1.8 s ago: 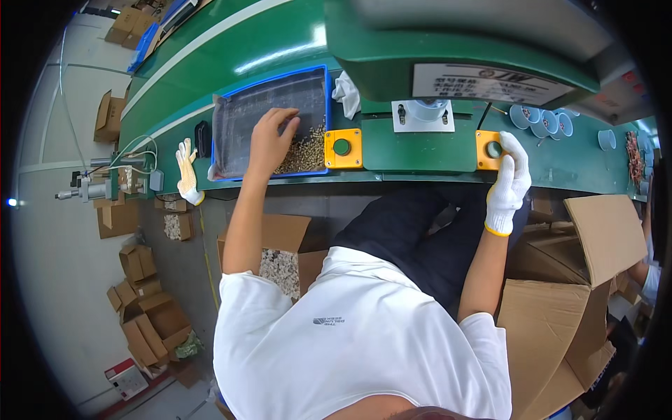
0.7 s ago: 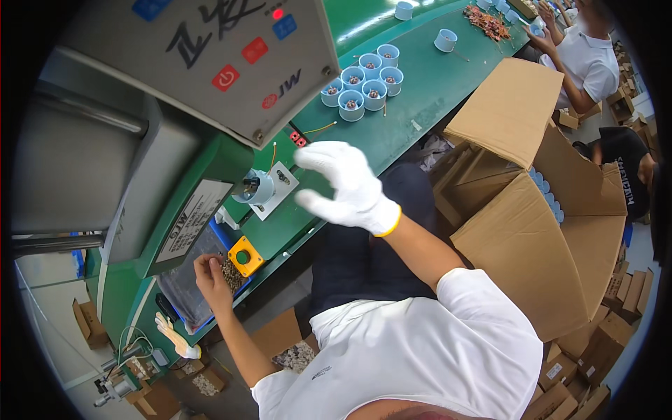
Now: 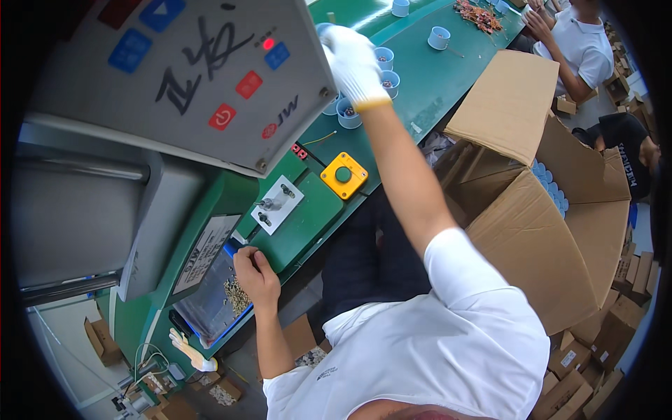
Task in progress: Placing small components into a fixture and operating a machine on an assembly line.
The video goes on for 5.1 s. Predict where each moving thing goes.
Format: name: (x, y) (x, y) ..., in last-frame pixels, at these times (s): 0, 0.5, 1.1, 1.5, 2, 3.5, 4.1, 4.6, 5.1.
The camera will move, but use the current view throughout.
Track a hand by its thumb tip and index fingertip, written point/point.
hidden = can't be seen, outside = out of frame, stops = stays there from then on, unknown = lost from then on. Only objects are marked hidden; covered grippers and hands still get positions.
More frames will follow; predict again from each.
light blue plastic cup housing: (323, 38) hidden hidden hidden hidden (347, 29) stops
light blue plastic cup housing: (439, 38) (440, 36) (285, 208) (265, 219) hidden (255, 204) stops
left hand: (256, 251)/(255, 251) (258, 251)/(258, 252) (260, 248)/(261, 248) (262, 251)/(262, 251) (261, 268)/(260, 265) (243, 243)/(242, 244) (239, 242)/(238, 243) (211, 227)/(209, 231) (235, 221)/(229, 218)
right hand: (315, 47)/(324, 46) (431, 32)/(444, 22) (285, 211)/(280, 177) (260, 220)/(248, 189) (287, 205)/(280, 172) (338, 169)/(336, 153) (334, 179)/(332, 164) stops

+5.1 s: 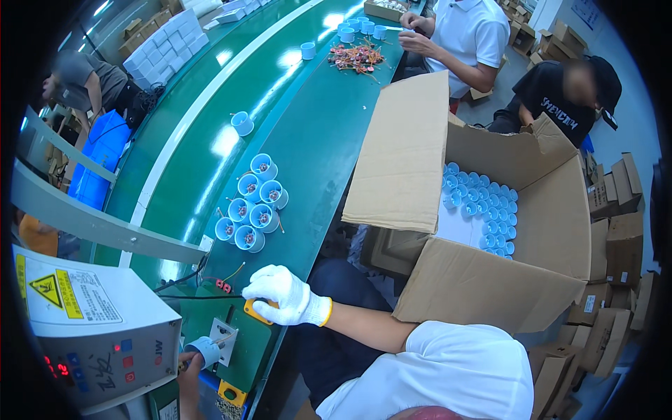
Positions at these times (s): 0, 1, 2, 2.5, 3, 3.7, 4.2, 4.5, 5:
light blue plastic cup housing: (203, 352) (203, 352) (203, 352) (203, 352) (230, 191) (231, 149) hidden hidden hidden
light blue plastic cup housing: hidden (289, 135) (289, 135) (289, 135) (289, 135) (310, 109) (243, 282) (210, 352) hidden
left hand: (199, 358)/(193, 357) (227, 392)/(224, 389) (229, 393)/(224, 390) (228, 392)/(223, 390) (229, 392)/(225, 390) (231, 390)/(227, 388) (229, 389)/(229, 388) (221, 392)/(223, 393) (225, 391)/(225, 393)
right hand: (259, 306)/(250, 295) (260, 310)/(251, 302) (263, 299)/(256, 293) (241, 335)/(229, 320) (207, 220)/(215, 209) (302, 126)/(306, 102) (229, 309)/(230, 263) (211, 363)/(194, 342) (216, 351)/(203, 332)

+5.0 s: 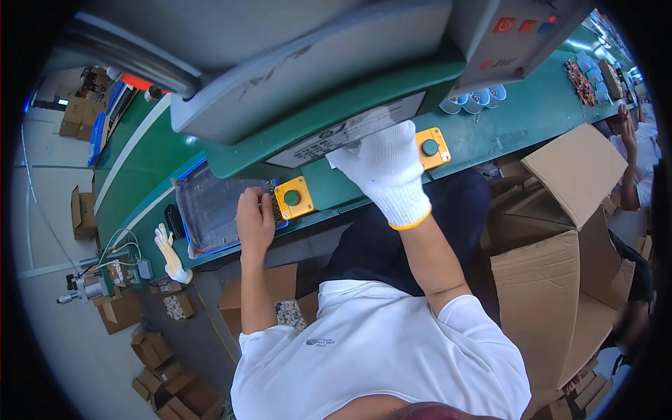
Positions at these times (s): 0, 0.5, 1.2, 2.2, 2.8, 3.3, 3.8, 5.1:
left hand: (266, 196)/(263, 198) (299, 200)/(296, 200) (290, 164)/(289, 162) (328, 128)/(324, 119) (296, 202)/(291, 193) (251, 189)/(247, 187) (253, 186)/(251, 185) (242, 211)/(241, 204)
right hand: (336, 145)/(350, 117) (432, 147)/(432, 130) (433, 133)/(430, 122) unknown

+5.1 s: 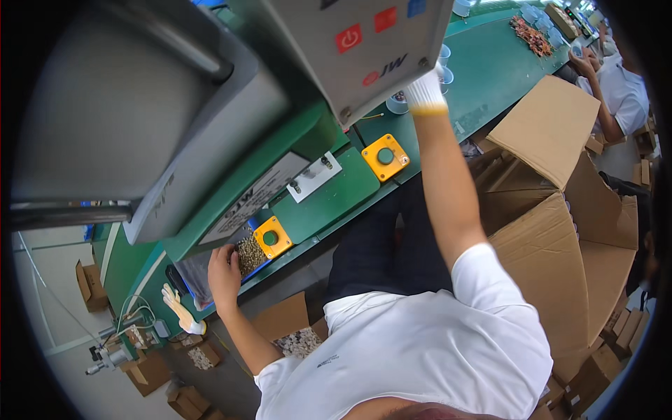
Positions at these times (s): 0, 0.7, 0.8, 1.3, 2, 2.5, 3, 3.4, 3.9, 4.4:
light blue plastic cup housing: (444, 79) (446, 78) (464, 74) (304, 178) (316, 180) (310, 175) (303, 170) stops
left hand: (235, 254)/(233, 248) (228, 265)/(227, 261) (231, 264)/(229, 262) (236, 267)/(232, 267) (234, 254)/(230, 253) (276, 239)/(275, 236) (270, 206)/(269, 208) (283, 205)/(279, 202) (275, 196)/(272, 192) (293, 161)/(286, 152)
right hand: (379, 21)/(383, 16) (451, 86)/(454, 80) (462, 83)/(467, 76) (304, 185)/(299, 147) (300, 186)/(293, 146) (391, 161)/(392, 143) (390, 150)/(387, 135) (390, 148)/(388, 136) stops

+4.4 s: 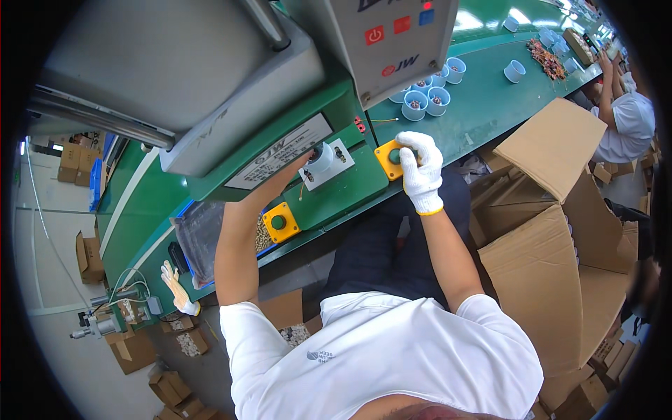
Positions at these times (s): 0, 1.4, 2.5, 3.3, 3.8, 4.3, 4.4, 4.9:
left hand: (307, 153)/(302, 145) (307, 151)/(307, 142) (313, 150)/(306, 143) (284, 193)/(278, 182) (243, 212)/(239, 207) (223, 256)/(222, 252) (225, 260)/(222, 257) (232, 243)/(228, 241)
right hand: (402, 150)/(402, 139) (406, 150)/(403, 139) (405, 149)/(403, 140) (406, 154)/(405, 145) (412, 149)/(409, 138) (426, 142)/(421, 129) stops

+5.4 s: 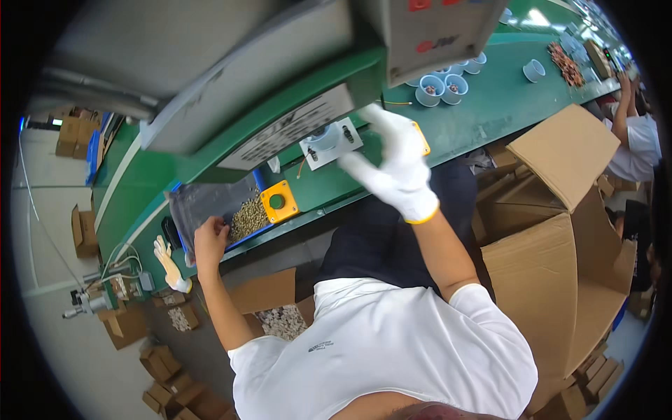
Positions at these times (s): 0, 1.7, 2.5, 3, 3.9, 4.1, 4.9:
light blue plastic cup housing: (533, 70) (536, 45) (329, 165) (315, 154) (293, 136) stops
left hand: (224, 227)/(221, 224) (265, 171)/(263, 174) (274, 181)/(271, 184) (268, 175)/(268, 177) (262, 181)/(259, 182) (269, 170)/(267, 172) (256, 162)/(252, 163)
right hand: (353, 153)/(363, 118) (531, 41)/(549, 54) (309, 157)/(315, 120) (301, 152)/(310, 120) (396, 132)/(393, 122) (398, 122)/(388, 115) (387, 138)/(388, 123)

